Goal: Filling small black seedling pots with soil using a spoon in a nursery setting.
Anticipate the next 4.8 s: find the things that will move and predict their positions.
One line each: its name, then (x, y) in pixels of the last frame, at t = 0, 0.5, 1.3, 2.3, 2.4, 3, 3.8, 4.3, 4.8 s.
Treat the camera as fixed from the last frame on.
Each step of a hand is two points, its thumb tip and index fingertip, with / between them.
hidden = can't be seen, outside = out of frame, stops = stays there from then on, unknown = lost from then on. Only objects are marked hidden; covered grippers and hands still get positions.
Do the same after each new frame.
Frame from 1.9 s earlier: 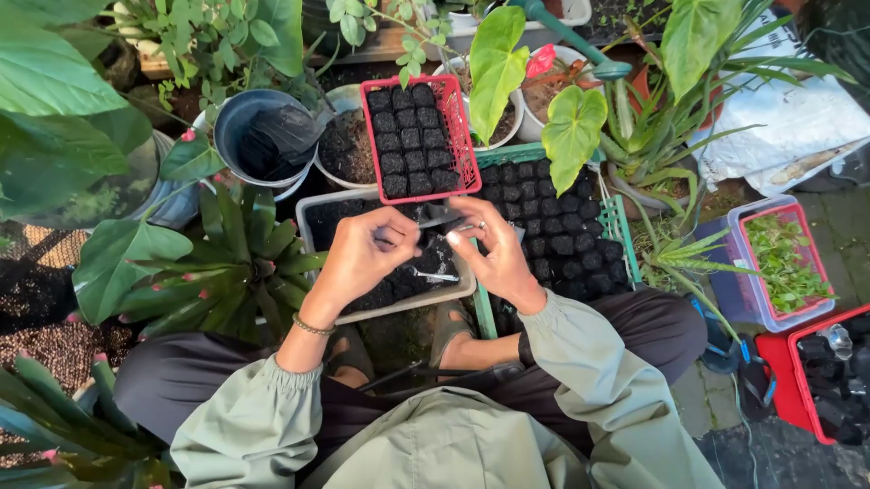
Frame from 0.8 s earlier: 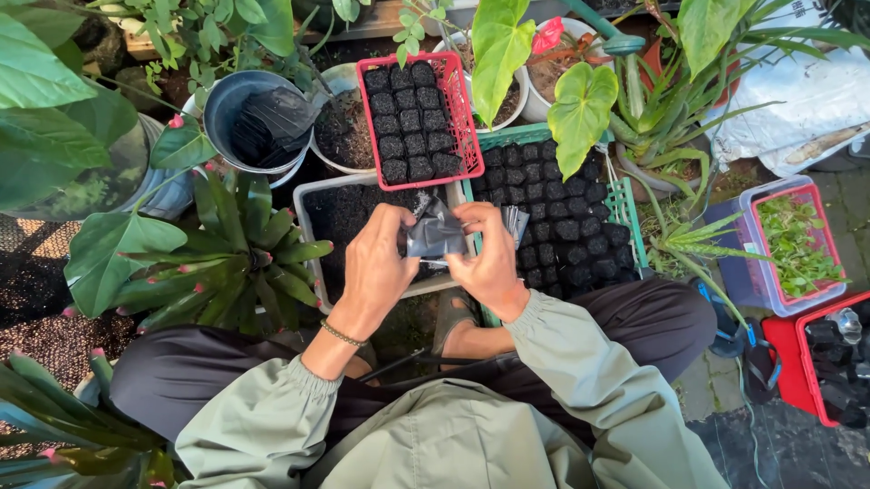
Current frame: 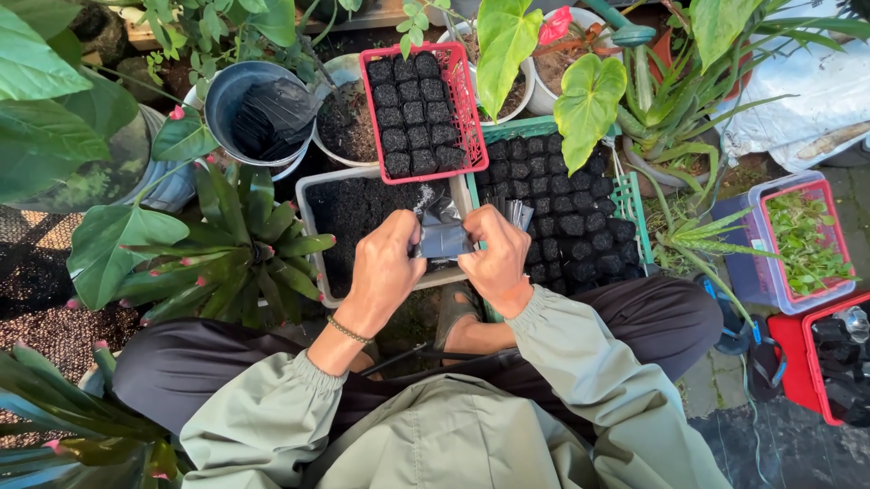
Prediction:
left hand: (410, 240)/(414, 242) (411, 234)/(416, 246) (407, 247)/(411, 259) (423, 232)/(421, 239) (423, 231)/(417, 241) (428, 233)/(422, 238) (425, 230)/(422, 223) (416, 229)/(419, 219) (409, 232)/(418, 234)
right hand: (467, 226)/(466, 233) (472, 227)/(475, 256) (465, 234)/(474, 267) (461, 234)/(467, 228) (465, 232)/(468, 227) (461, 224)/(449, 209) (459, 219)/(458, 206) (466, 223)/(455, 225) (465, 225)/(462, 244)

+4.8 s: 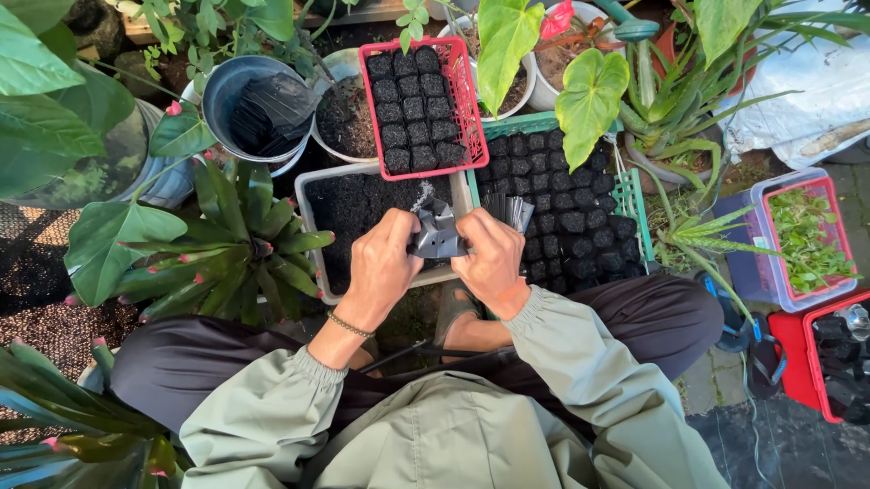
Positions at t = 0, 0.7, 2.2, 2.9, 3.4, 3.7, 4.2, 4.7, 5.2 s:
small black plastic seedling bag: (438, 236) (442, 239) (454, 246) (449, 219) (455, 217) (454, 222) (450, 227) (466, 214) (452, 216)
left hand: (407, 230)/(415, 232) (410, 237)/(416, 245) (414, 230)/(424, 227) (412, 214)/(417, 213) (416, 217)/(420, 218) (414, 223)/(419, 228) (412, 223)/(414, 231) (407, 214)/(398, 216) (409, 212)/(409, 232)
right hand: (463, 222)/(459, 242) (472, 226)/(479, 255) (455, 218)/(464, 228) (439, 244)/(435, 221) (445, 239)/(438, 217) (444, 237)/(436, 222) (453, 237)/(438, 226) (463, 221)/(450, 211) (444, 234)/(432, 220)

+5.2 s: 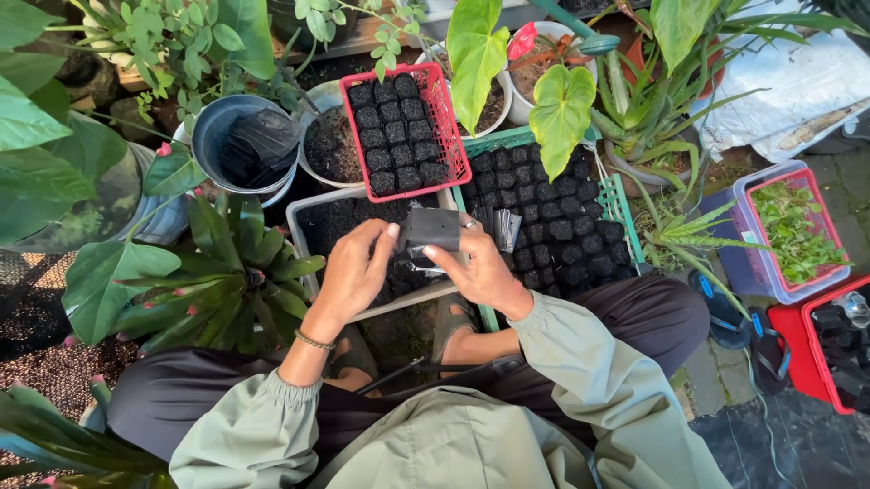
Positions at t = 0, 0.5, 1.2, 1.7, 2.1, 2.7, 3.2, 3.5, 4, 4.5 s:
left hand: (392, 229)/(395, 249) (399, 233)/(395, 249) (407, 236)/(398, 248) (406, 234)/(401, 236) (410, 239)/(413, 238) (408, 238)/(412, 238) (405, 237)/(409, 239) (401, 237)/(407, 238) (398, 237)/(395, 225) (399, 240)/(401, 239)
right hand: (428, 248)/(415, 235) (426, 256)/(415, 238) (420, 266)/(418, 242) (424, 259)/(419, 242) (441, 248)/(433, 239) (441, 249)/(428, 236) (439, 247)/(424, 237) (432, 257)/(420, 240) (431, 251)/(420, 235) (426, 262)/(423, 258)

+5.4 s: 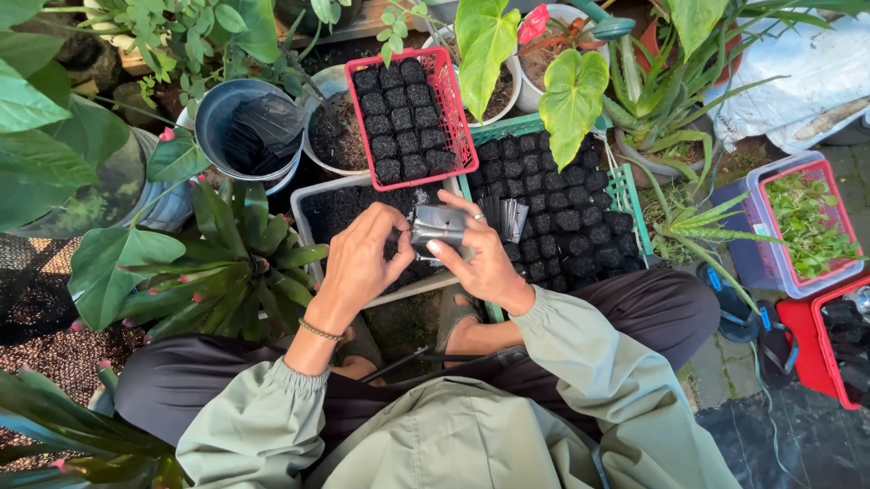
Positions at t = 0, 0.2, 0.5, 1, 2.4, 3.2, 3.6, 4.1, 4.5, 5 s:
small black plastic seedling bag: (439, 227) (438, 227) (438, 224) (416, 245) (414, 243) (407, 245) (404, 246) (405, 245) (402, 240) (367, 223)
left hand: (403, 229)/(404, 230) (398, 227)/(400, 227) (399, 225)/(403, 227) (421, 273)/(424, 208) (413, 267)/(419, 207) (412, 275)/(417, 209) (406, 274)/(414, 215) (411, 274)/(416, 214) (415, 265)/(413, 207) (369, 252)/(364, 189)
right hand: (429, 243)/(419, 229) (430, 245)/(418, 228) (426, 246)/(414, 226) (411, 271)/(421, 267) (399, 283)/(428, 270) (400, 271)/(412, 265) (399, 282)/(413, 263) (393, 287)/(414, 258) (397, 286)/(413, 255) (436, 228)/(441, 226)

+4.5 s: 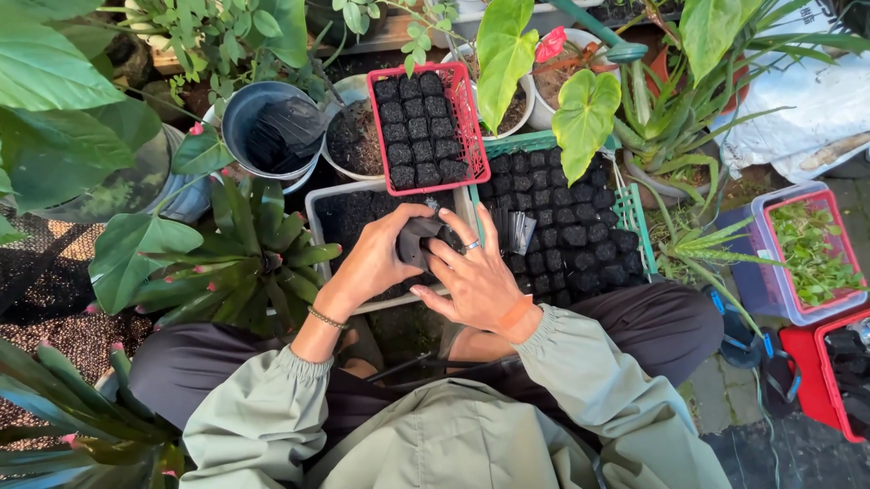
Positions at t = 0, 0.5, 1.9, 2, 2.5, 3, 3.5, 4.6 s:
small black plastic seedling bag: (419, 240) (386, 222) (336, 229) (334, 226) stops
small metal spoon: hidden (442, 267) (433, 271) (440, 271) (429, 233) (433, 228) (437, 223) (432, 251)
left hand: (429, 266)/(432, 209) (385, 251)/(385, 190) (323, 258)/(331, 203) (323, 255)/(328, 200) (320, 245)/(320, 192) (318, 246)/(321, 192) (318, 250)/(320, 196) (321, 253)/(324, 197)
right hand: (411, 285)/(428, 256) (451, 232)/(456, 231) (446, 280)/(448, 266) (445, 264)/(445, 247) (437, 231)/(438, 226) (449, 264)/(435, 258) (446, 246)/(446, 228) (448, 260)/(438, 244)

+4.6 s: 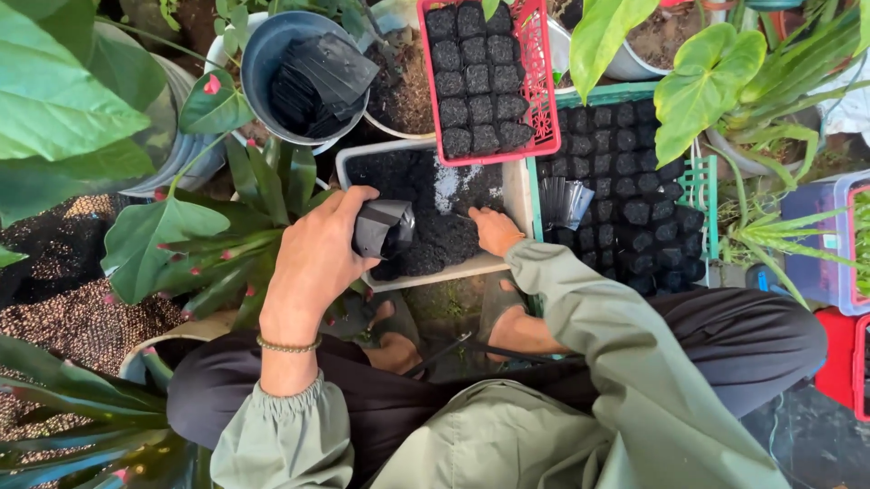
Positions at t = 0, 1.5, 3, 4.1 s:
small black plastic seedling bag: (383, 228) (390, 233) (403, 238) (422, 269)
small metal spoon: (465, 217) hidden (473, 231) (587, 228)
left hand: (371, 265)/(374, 196) (374, 267)/(379, 202) (381, 271)/(392, 209) (445, 304)/(431, 239)
right hand: (484, 230)/(473, 210) (505, 210)/(507, 199) (483, 212)/(477, 220) (610, 220)/(581, 218)

